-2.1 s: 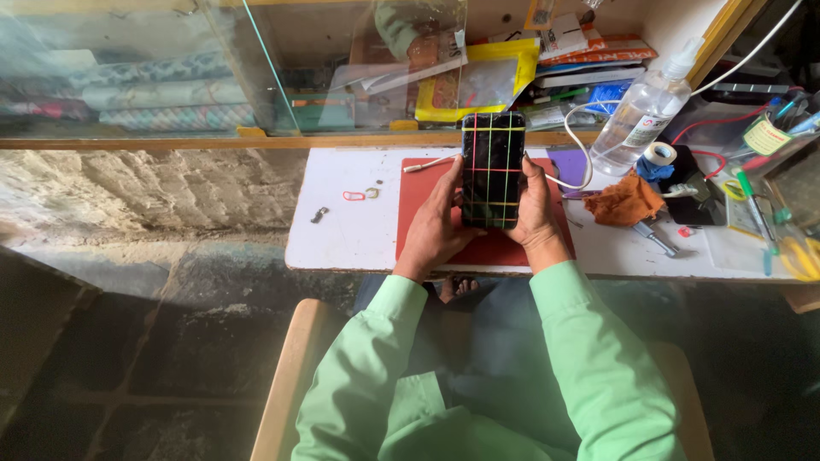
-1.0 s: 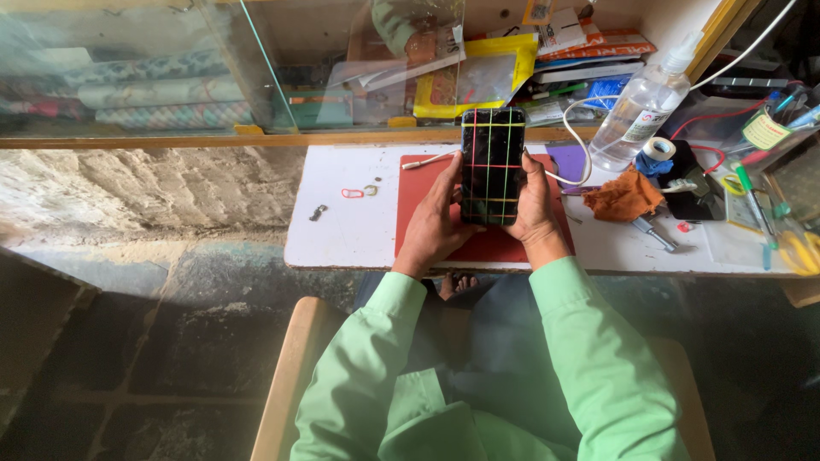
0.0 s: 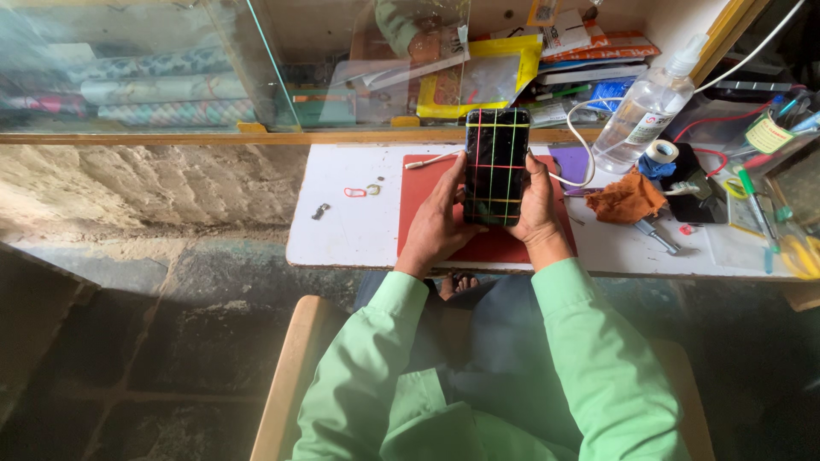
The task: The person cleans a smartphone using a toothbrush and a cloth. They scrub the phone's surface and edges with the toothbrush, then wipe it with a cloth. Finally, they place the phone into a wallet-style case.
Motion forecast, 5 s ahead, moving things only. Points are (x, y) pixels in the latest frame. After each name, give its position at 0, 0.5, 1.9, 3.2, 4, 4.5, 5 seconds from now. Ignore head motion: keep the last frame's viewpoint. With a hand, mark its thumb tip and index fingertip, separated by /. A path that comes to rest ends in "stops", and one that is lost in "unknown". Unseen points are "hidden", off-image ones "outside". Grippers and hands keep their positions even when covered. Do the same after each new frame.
blue smartphone wrapped in rubber bands: (496, 166) (495, 167) (493, 167) (465, 168) (477, 190) (466, 199) (462, 201)
left hand: (485, 231)/(460, 151) (485, 231)/(460, 151) (481, 225)/(456, 151) (427, 174)/(431, 159) (460, 195)/(441, 169) (462, 198)/(460, 185) (462, 197)/(459, 186)
right hand: (531, 154)/(498, 147) (532, 154)/(496, 148) (488, 195)/(482, 173) (507, 195)/(506, 185) (496, 201)/(531, 175) (475, 208)/(475, 188) (463, 209)/(463, 193)

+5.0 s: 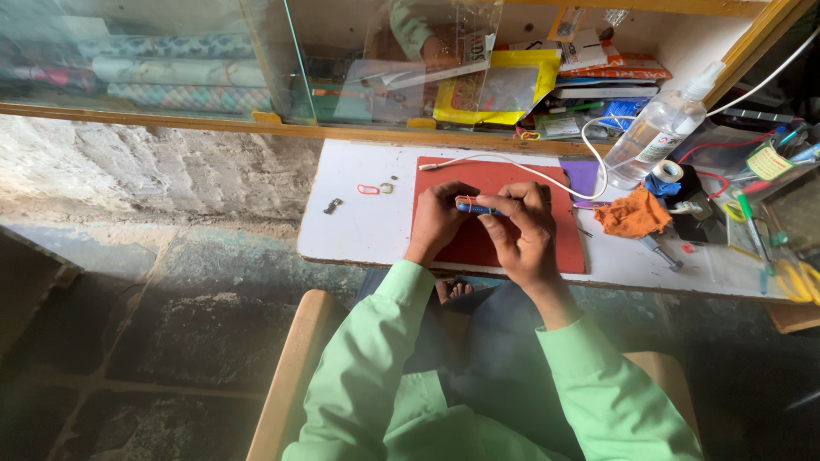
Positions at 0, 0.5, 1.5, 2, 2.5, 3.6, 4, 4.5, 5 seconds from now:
blue smartphone wrapped in rubber bands: (478, 207) (490, 202) (496, 205) (499, 204) (498, 204) (496, 205) (499, 207) (492, 195) (492, 186)
white and purple toothbrush: hidden hidden hidden hidden hidden hidden hidden (617, 263) (441, 415)
left hand: (475, 204)/(473, 192) (484, 212)/(474, 184) (492, 212)/(495, 193) (492, 212)/(493, 193) (492, 212)/(493, 195) (488, 212)/(490, 195) (485, 213)/(491, 195) (486, 205)/(488, 187) (488, 195)/(482, 182)
right hand: (483, 214)/(484, 199) (508, 206)/(509, 194) (541, 225)/(561, 199) (678, 198)/(705, 214) (679, 197)/(692, 209) (714, 57)/(721, 53) (711, 61)/(711, 59) (664, 178)/(652, 191) (443, 429)/(427, 412)

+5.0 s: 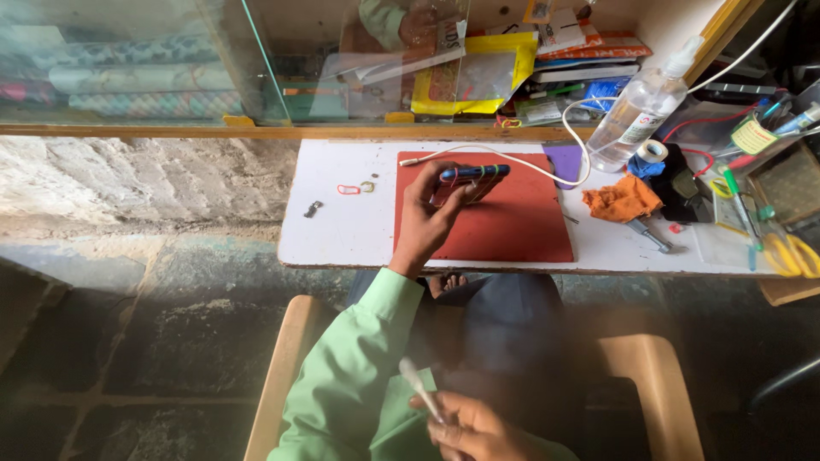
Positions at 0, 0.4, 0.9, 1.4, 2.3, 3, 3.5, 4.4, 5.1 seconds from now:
blue smartphone wrapped in rubber bands: (473, 177) (484, 181) (495, 194) (492, 197) (488, 191) (456, 182) (445, 198) (475, 190) (470, 193)
white and purple toothbrush: (436, 412) (567, 314) (562, 285) (535, 244) (478, 253) (513, 231) (433, 234) (475, 235) (533, 223)
left hand: (469, 186)/(463, 173) (486, 192)/(480, 175) (493, 206)/(493, 184) (492, 209)/(494, 184) (476, 203)/(483, 183) (436, 180)/(431, 171) (427, 204)/(423, 177) (449, 205)/(450, 194) (452, 204)/(450, 194)
right hand: (439, 427)/(421, 410) (558, 335)/(562, 299) (551, 306)/(560, 274) (523, 265)/(531, 223) (500, 273)/(503, 231) (511, 250)/(519, 216) (444, 256)/(443, 221) (479, 250)/(476, 217) (528, 228)/(530, 196)

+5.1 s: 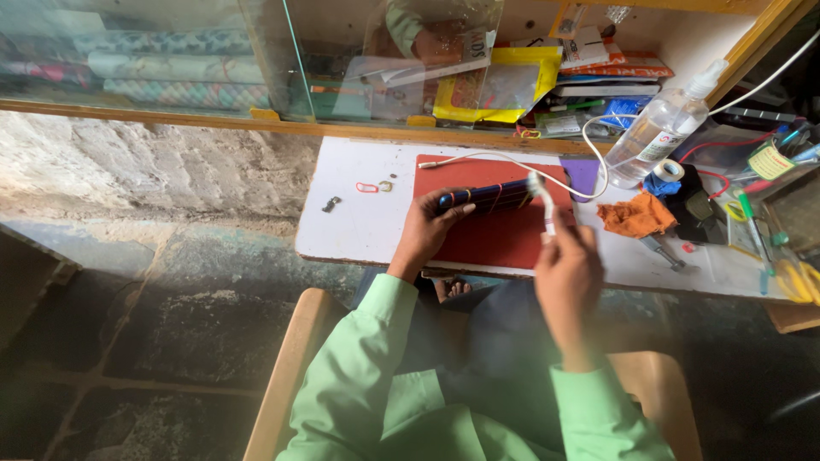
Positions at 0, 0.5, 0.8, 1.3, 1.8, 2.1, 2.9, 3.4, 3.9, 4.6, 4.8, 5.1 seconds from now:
blue smartphone wrapped in rubber bands: (488, 197) (490, 196) (489, 197) (490, 194) (488, 195) (492, 194) (506, 192) (512, 189) (516, 187) (472, 184) (473, 180) (471, 176)
white and purple toothbrush: (551, 230) (494, 233) (553, 223) (563, 223) (551, 223) (587, 228) (559, 196) (551, 236) (555, 238) (500, 210) (486, 199) (483, 190)
left hand: (470, 208)/(469, 198) (470, 207)/(469, 198) (472, 207)/(468, 197) (470, 206)/(469, 195) (469, 207)/(467, 198) (462, 202)/(465, 191) (504, 202)/(509, 185) (507, 201)/(514, 182) (508, 201)/(517, 182) (459, 170)/(458, 157) (468, 180)/(462, 157) (467, 180)/(461, 157)
right hand: (546, 235)/(551, 203) (499, 249)/(497, 213) (550, 234)/(554, 204) (559, 234)/(564, 203) (546, 231)/(555, 200) (556, 225)/(568, 210) (531, 199)/(538, 177) (546, 259)/(553, 222) (544, 251)/(552, 224) (504, 219)/(503, 195) (490, 207)/(486, 185) (485, 202)/(477, 180)

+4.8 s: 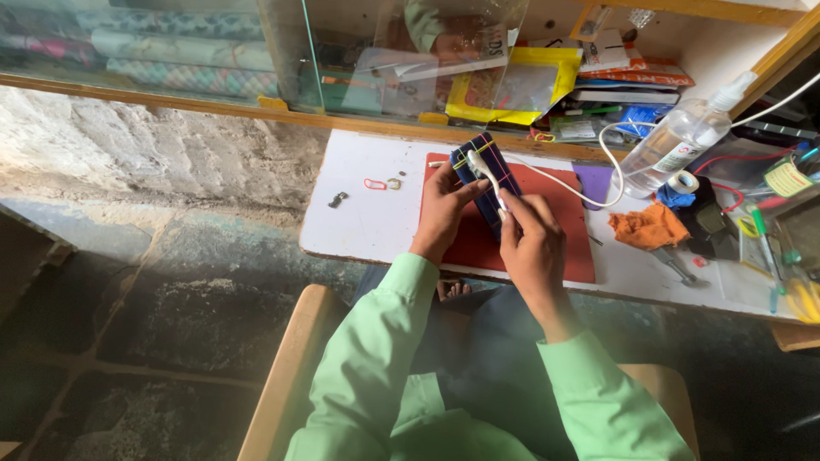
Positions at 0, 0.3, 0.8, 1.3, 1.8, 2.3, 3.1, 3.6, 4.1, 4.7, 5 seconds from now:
blue smartphone wrapped in rubber bands: (488, 183) (486, 179) (488, 179) (497, 185) (498, 187) (504, 189) (505, 189) (502, 189) (510, 202) (512, 206) (511, 211)
white and purple toothbrush: (502, 205) (499, 194) (503, 191) (532, 204) (531, 205) (556, 143) (543, 131) (552, 136) (552, 189) (544, 216) (562, 218)
left hand: (482, 183)/(478, 159) (482, 183)/(476, 159) (484, 181)/(478, 157) (459, 160)/(475, 154) (460, 167)/(473, 153) (465, 164)/(480, 153) (462, 166)/(477, 152) (462, 169)/(476, 153) (507, 178)/(506, 161) (507, 188)/(504, 165) (501, 193)/(491, 175)
right hand: (506, 213)/(503, 190) (501, 207)/(494, 184) (506, 202)/(503, 183) (514, 212)/(532, 193) (514, 213)/(535, 193) (532, 140)/(533, 148) (519, 140)/(518, 139) (527, 150)/(525, 146) (554, 204)/(556, 183) (549, 238)/(543, 204) (567, 222)/(570, 201)

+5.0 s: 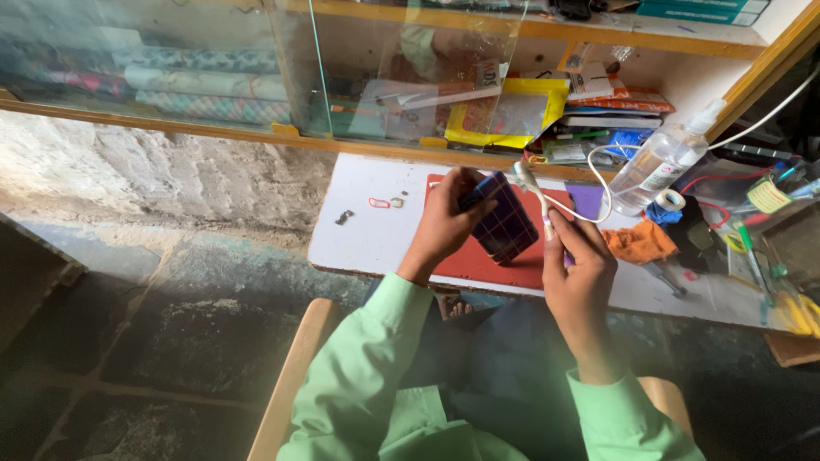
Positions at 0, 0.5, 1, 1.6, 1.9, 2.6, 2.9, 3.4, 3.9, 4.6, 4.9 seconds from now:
white and purple toothbrush: (548, 223) (528, 251) (527, 255) (511, 257) (511, 255) (556, 256) (565, 254) (576, 251) (570, 247) (474, 247) (483, 249)
left hand: (493, 202)/(483, 185) (472, 218)/(467, 197) (462, 233)/(464, 214) (462, 235)/(463, 216) (461, 235)/(463, 216) (462, 236)/(465, 215) (466, 235)/(469, 216) (462, 239)/(465, 196) (456, 222)/(465, 212) (461, 227)/(460, 213) (460, 228)/(458, 213)
right hand: (554, 227)/(555, 207) (531, 261)/(534, 234) (528, 276)/(526, 245) (513, 285)/(510, 254) (514, 277)/(511, 245) (557, 268)/(556, 239) (563, 261)/(567, 241) (546, 247)/(554, 233) (539, 245)/(551, 231) (479, 270)/(482, 240) (483, 268)/(485, 242)

